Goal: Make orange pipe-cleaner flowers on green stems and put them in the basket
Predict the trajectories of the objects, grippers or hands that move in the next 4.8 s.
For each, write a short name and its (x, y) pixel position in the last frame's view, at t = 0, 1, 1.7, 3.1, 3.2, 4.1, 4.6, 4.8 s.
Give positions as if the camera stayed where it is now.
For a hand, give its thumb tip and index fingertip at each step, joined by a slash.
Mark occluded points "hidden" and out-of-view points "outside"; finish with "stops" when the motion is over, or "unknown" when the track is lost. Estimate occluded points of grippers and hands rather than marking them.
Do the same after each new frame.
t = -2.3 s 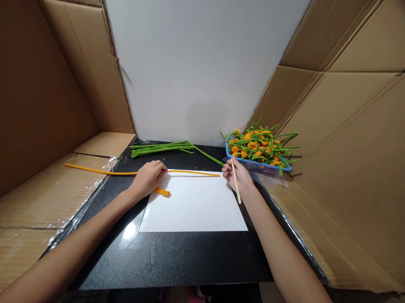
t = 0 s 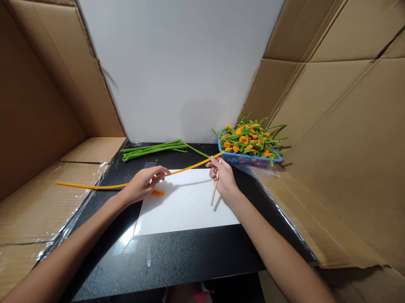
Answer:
long orange pipe cleaner: (166, 175) (179, 169) (183, 174) (183, 172) (182, 171) (118, 194) (118, 192) (165, 182)
wooden stick: (215, 185) (212, 200) (211, 199) hidden hidden (221, 191) (182, 201) (179, 198)
left hand: (162, 175)/(168, 175) (171, 176)/(177, 170) (175, 179)/(180, 176) (179, 175)/(181, 174) (178, 173)/(180, 172) (182, 172)/(183, 172) (181, 172)/(182, 173) (183, 175)/(182, 177)
right hand: (209, 155)/(213, 162) (194, 163)/(187, 161) (189, 166)/(186, 170) (184, 177)/(181, 167) (183, 177)/(180, 169) (188, 180)/(176, 169) (181, 178)/(176, 174) (181, 177)/(177, 166)

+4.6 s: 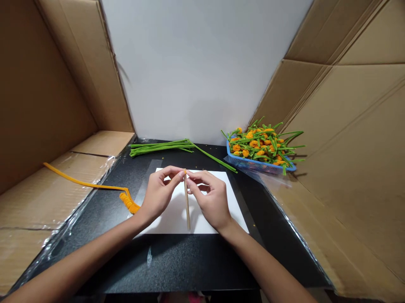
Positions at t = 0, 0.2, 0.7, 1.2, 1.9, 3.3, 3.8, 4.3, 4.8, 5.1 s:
long orange pipe cleaner: (124, 189) (171, 182) (173, 181) (195, 175) (193, 183) (191, 178) (184, 190) (191, 178) (189, 182) (188, 191)
wooden stick: (187, 204) (185, 200) (180, 161) (181, 158) (159, 187) (164, 165) (172, 188) (171, 168) (167, 162) (162, 189)
short coiled orange pipe cleaner: (130, 204) (130, 204) (130, 204) (130, 204) (127, 201) (114, 205) stops
left hand: (188, 173)/(189, 174) (190, 176)/(189, 178) (186, 175)/(188, 172) (192, 179)/(194, 179) (185, 181)/(186, 184) (185, 183)/(187, 187) (184, 183)/(180, 189) (188, 181)/(188, 183) (186, 183)/(185, 186) (180, 188)/(180, 191)
right hand: (188, 180)/(183, 175) (188, 178)/(185, 166) (198, 178)/(191, 175) (198, 178)/(199, 178) (193, 181)/(196, 183) (191, 177)/(187, 172) (190, 191)/(179, 189) (193, 180)/(186, 180) (190, 183)/(185, 181) (189, 194)/(183, 193)

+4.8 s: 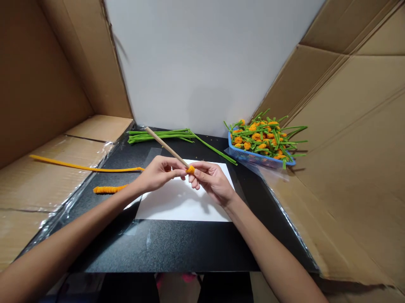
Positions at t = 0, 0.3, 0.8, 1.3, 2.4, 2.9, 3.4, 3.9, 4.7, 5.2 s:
long orange pipe cleaner: (190, 170) (188, 180) (187, 182) (190, 167) (192, 172) (186, 185) (193, 167) (183, 188) (183, 180) (187, 175)
wooden stick: (168, 149) (162, 176) (170, 162) (178, 149) (177, 156) (164, 183) (181, 152) (161, 187) (164, 168) (160, 154)
left hand: (187, 171)/(186, 175) (181, 176)/(180, 179) (183, 177)/(185, 182) (185, 166)/(184, 169) (186, 171)/(188, 172) (178, 178)/(176, 181) (187, 170)/(187, 171) (175, 177)/(175, 181) (176, 176)/(174, 181) (183, 169)/(182, 171)
right hand: (192, 171)/(186, 169) (190, 182)/(183, 182) (192, 185)/(189, 193) (189, 171)/(184, 171) (193, 175)/(188, 176) (194, 186)/(185, 192) (193, 173)/(188, 175) (194, 191)/(186, 196) (188, 184)/(180, 185) (193, 180)/(186, 182)

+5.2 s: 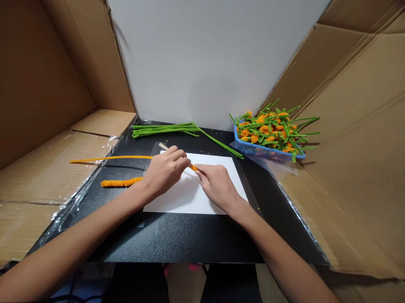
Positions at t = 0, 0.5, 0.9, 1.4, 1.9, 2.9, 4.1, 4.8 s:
long orange pipe cleaner: (194, 168) (194, 157) (194, 165) (195, 161) (192, 159) (194, 171) (199, 168) (195, 159)
wooden stick: (165, 148) (182, 141) (173, 158) (181, 148) (180, 147) (174, 179) (178, 171) (187, 158)
left hand: (189, 162)/(188, 165) (189, 156)/(187, 158) (190, 166)/(192, 166) (192, 163)/(196, 157) (191, 161)/(192, 158) (186, 172)/(186, 176) (194, 170)/(193, 169) (189, 159)/(187, 160)
right hand: (200, 173)/(192, 176) (197, 164)/(191, 165) (199, 165)/(192, 171) (198, 158)/(197, 169) (197, 158)/(189, 168) (198, 165)/(209, 177) (205, 162)/(212, 176) (203, 158)/(209, 174)

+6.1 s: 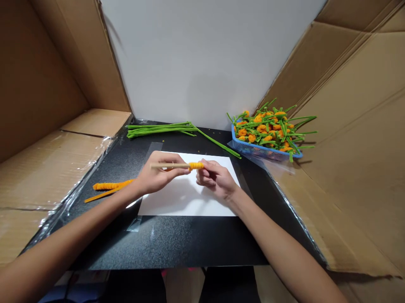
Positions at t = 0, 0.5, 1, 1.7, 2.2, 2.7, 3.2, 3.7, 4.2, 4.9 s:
long orange pipe cleaner: (196, 166) (194, 168) (195, 155) (195, 156) (192, 174) (196, 153) (195, 170) (193, 163) (197, 155) (195, 159)
wooden stick: (178, 166) (183, 171) (182, 153) (180, 151) (179, 176) (186, 149) (176, 175) (183, 164) (183, 153) (184, 159)
left hand: (190, 168)/(187, 171) (180, 164)/(182, 169) (180, 157)/(182, 158) (185, 162)/(185, 166) (183, 170)/(183, 174) (185, 158)/(185, 158) (190, 172)/(187, 177) (182, 163)/(183, 165) (189, 164)/(189, 169) (183, 162)/(183, 163)
right hand: (201, 159)/(207, 174) (200, 164)/(218, 175) (207, 154)/(215, 172) (202, 153)/(206, 170) (200, 172)/(216, 182) (206, 156)/(213, 172) (204, 163)/(212, 177) (202, 161)/(215, 174) (206, 151)/(213, 166) (205, 154)/(216, 170)

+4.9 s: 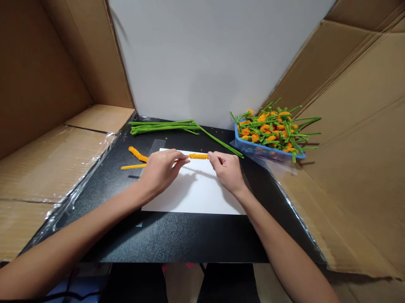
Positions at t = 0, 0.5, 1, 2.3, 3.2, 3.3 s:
long orange pipe cleaner: (198, 157) (200, 167) (203, 151) (201, 149) stops
wooden stick: (187, 157) (183, 172) (188, 150) (187, 146) stops
left hand: (186, 160)/(187, 161) (186, 167)/(185, 171) (185, 156)/(184, 157) (189, 155)/(189, 158) (184, 156)/(183, 158) (185, 158)/(184, 162)
right hand: (209, 152)/(220, 168) (210, 159)/(222, 172) (215, 145)/(223, 163) (216, 144)/(219, 162) (215, 144)/(219, 161) (212, 146)/(216, 162)

